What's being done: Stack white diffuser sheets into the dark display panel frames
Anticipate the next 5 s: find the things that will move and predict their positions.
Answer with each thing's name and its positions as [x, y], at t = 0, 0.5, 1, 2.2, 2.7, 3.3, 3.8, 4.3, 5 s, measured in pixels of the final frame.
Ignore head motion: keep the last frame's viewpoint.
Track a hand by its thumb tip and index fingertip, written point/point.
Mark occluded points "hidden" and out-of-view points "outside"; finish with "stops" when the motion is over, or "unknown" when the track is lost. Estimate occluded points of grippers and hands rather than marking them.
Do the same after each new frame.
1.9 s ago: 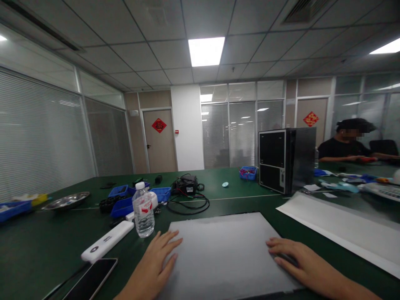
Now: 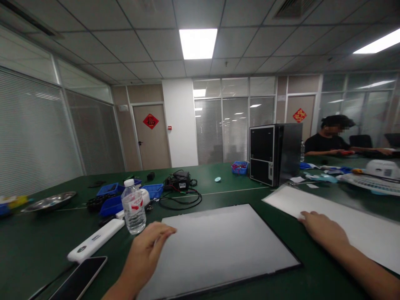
translucent diffuser sheet: [341, 221] [283, 232] hidden [214, 245] [208, 245] stops
left hand: [170, 239]/[174, 241] [152, 231]/[150, 246] [159, 243]/[160, 233] [156, 245]/[159, 234] [188, 292]/[203, 279] unknown
right hand: [303, 220]/[303, 221] [262, 236]/[262, 239] unknown

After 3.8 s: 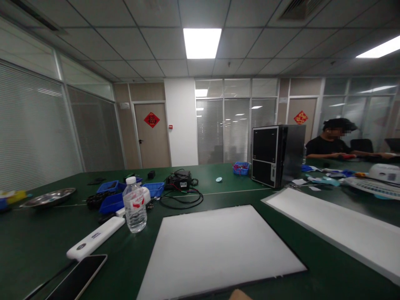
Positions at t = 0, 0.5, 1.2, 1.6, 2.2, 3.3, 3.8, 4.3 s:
translucent diffuser sheet: [341, 223] [341, 223] [341, 223] [338, 221] [292, 227] [217, 246] stops
opaque white sheet: hidden hidden hidden hidden [334, 215] [334, 215] [334, 215] [335, 224]

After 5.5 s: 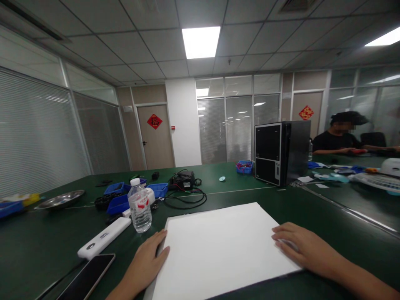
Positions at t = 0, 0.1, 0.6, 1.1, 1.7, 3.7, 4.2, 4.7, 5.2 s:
dark display panel: hidden hidden hidden hidden [238, 258] hidden hidden [237, 258] [229, 247]
opaque white sheet: [222, 247] [222, 247] [221, 248] [224, 241] [225, 231] hidden [361, 223] stops
left hand: [167, 246]/[167, 232] [166, 247]/[167, 232] [165, 242]/[166, 232] [167, 246]/[166, 232] [157, 239]/[166, 229] [157, 239]/[157, 231] [160, 237]/[160, 231] [171, 244]/[175, 242] [168, 248]/[164, 237]
right hand: [280, 245]/[272, 240] [279, 247]/[271, 242] [279, 240]/[273, 233] [294, 230]/[277, 214] [294, 222]/[290, 223] unknown

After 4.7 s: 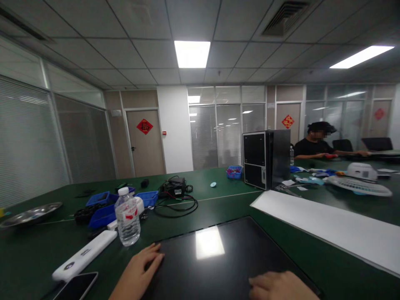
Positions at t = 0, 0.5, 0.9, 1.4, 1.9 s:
dark display panel: [225, 262] [218, 252] stops
opaque white sheet: [331, 225] [331, 225] [311, 219] [256, 241] hidden
left hand: [161, 254]/[165, 252] [158, 259]/[154, 248] [148, 255]/[153, 244] [159, 260]/[157, 242] [157, 254]/[154, 247]
right hand: [252, 288]/[249, 276] [277, 220]/[277, 216] [285, 221]/[281, 217] [251, 245]/[249, 246] unknown

